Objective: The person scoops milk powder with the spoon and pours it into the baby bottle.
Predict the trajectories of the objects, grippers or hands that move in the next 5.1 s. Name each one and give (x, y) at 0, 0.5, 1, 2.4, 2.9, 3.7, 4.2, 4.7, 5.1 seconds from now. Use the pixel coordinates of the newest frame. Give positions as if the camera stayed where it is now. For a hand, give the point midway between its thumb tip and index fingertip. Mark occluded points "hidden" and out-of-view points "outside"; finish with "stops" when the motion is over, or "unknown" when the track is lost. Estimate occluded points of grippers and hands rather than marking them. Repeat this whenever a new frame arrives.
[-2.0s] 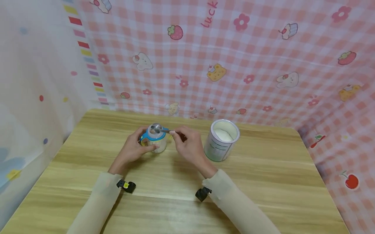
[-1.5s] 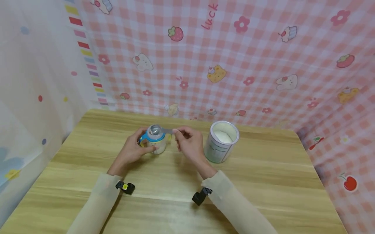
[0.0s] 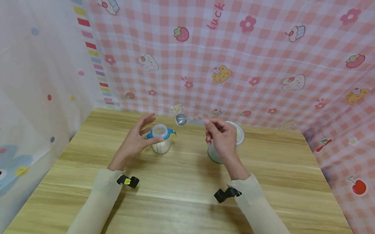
metal measuring spoon: (189, 121) (202, 118) (217, 119) (232, 131) (230, 131) (230, 133) (228, 134) (227, 137) (227, 139)
left hand: (159, 125) (164, 120) (177, 121) (207, 137) (215, 138) (220, 139) stops
right hand: (203, 122) (216, 120) (230, 121) (240, 130) (237, 130) (233, 132) (228, 132) (226, 135) (226, 136)

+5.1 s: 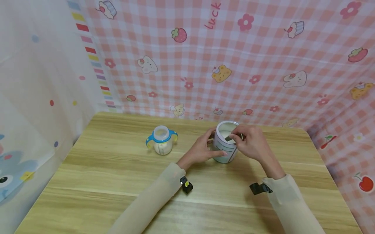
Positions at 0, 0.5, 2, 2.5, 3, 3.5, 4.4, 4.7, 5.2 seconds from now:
metal measuring spoon: (229, 138) (231, 139) (233, 135) (235, 133) (236, 130) (236, 128) (224, 123) (220, 121) (208, 120)
left hand: (222, 138) (221, 138) (221, 139) (221, 139) (221, 139) (219, 136) (201, 123) (194, 121) (179, 119)
right hand: (227, 136) (229, 137) (243, 132) (245, 131) (247, 131) (248, 129) (237, 124) (232, 123) (224, 122)

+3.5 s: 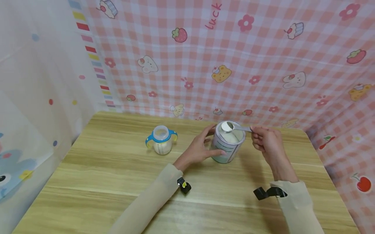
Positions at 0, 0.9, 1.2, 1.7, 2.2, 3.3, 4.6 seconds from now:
metal measuring spoon: (236, 128) (224, 123) (219, 121) (208, 120) (198, 119) (176, 124) (168, 130)
left hand: (218, 136) (201, 123) (194, 121) (179, 118) (167, 121) (160, 134) (162, 139)
right hand: (247, 129) (236, 124) (232, 123) (224, 122) (212, 120) (190, 123) (180, 128)

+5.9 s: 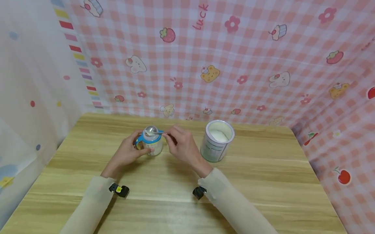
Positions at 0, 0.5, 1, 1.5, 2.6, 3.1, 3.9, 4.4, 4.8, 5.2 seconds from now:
metal measuring spoon: (155, 132) (155, 132) (154, 132) (155, 132) (157, 131) (164, 129) (185, 121) (200, 119) (212, 120) (221, 123)
left hand: (152, 139) (152, 139) (151, 139) (151, 139) (152, 139) (152, 138) (152, 123) (162, 121) (172, 122) (185, 126)
right hand: (164, 135) (163, 138) (167, 140) (164, 138) (170, 132) (176, 130) (198, 123) (213, 122) (224, 122) (232, 124)

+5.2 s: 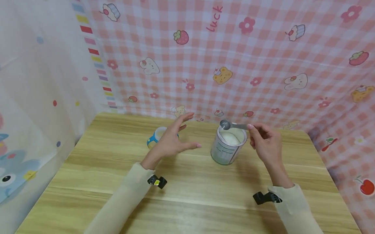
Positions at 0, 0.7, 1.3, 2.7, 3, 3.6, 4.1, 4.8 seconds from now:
metal measuring spoon: (233, 125) (235, 131) (234, 133) (232, 140) stops
left hand: (196, 128) (209, 136) (217, 139) (223, 139) stops
right hand: (244, 126) (242, 130) (239, 134) (233, 139) (231, 139) (230, 139) (233, 136) (241, 134)

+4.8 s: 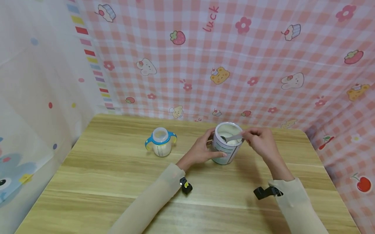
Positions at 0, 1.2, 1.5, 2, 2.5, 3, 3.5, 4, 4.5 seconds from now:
metal measuring spoon: (231, 138) (235, 132) (234, 131) (229, 129) (220, 124) (205, 121) (194, 120) (179, 125) (170, 127)
left hand: (220, 140) (221, 139) (219, 136) (215, 130) (203, 123) (185, 119) (170, 120) (161, 128) (161, 134)
right hand: (239, 134) (246, 131) (246, 131) (240, 129) (233, 125) (219, 122) (207, 121) (192, 123) (184, 125)

